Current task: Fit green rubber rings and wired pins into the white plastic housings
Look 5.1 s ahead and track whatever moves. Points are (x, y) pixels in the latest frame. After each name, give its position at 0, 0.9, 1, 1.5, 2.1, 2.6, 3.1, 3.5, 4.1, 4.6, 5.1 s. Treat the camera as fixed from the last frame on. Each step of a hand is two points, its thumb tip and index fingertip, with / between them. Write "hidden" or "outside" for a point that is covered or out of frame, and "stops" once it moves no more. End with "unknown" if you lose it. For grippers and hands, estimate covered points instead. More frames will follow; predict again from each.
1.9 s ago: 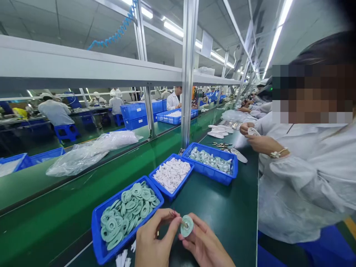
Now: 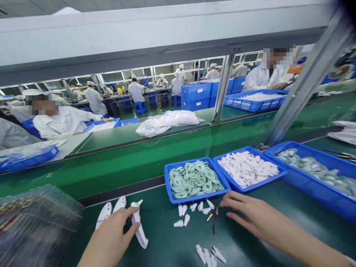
green rubber ring: hidden hidden hidden hidden (180, 173) (185, 173) (177, 162) (165, 151) (164, 159) (164, 165) (161, 150)
small white plastic housing: hidden hidden hidden hidden (210, 206) (210, 212) (188, 163) (174, 151) (177, 161) (174, 166) (157, 150)
brass pin with red and black wires: (216, 215) (216, 215) (216, 215) (201, 215) hidden hidden (208, 168) (204, 166) (197, 161) (189, 161) (195, 144)
left hand: (133, 219)/(138, 210) (175, 190)/(182, 189) (175, 186)/(183, 186) (180, 172)/(187, 164) (184, 172)/(193, 170) (188, 181)/(191, 165) (182, 166)/(182, 152) (167, 156)/(169, 140) (171, 165)/(165, 154) (172, 174)/(169, 162) (162, 150)/(162, 145)
right hand: (229, 210)/(221, 210) (217, 222)/(212, 224) (215, 223)/(210, 226) (209, 211)/(205, 219) (209, 206)/(206, 209) (207, 210)/(205, 212) (182, 164)/(191, 165) (167, 155)/(166, 152) (171, 161)/(168, 163) (166, 165)/(171, 175) (186, 138)/(181, 144)

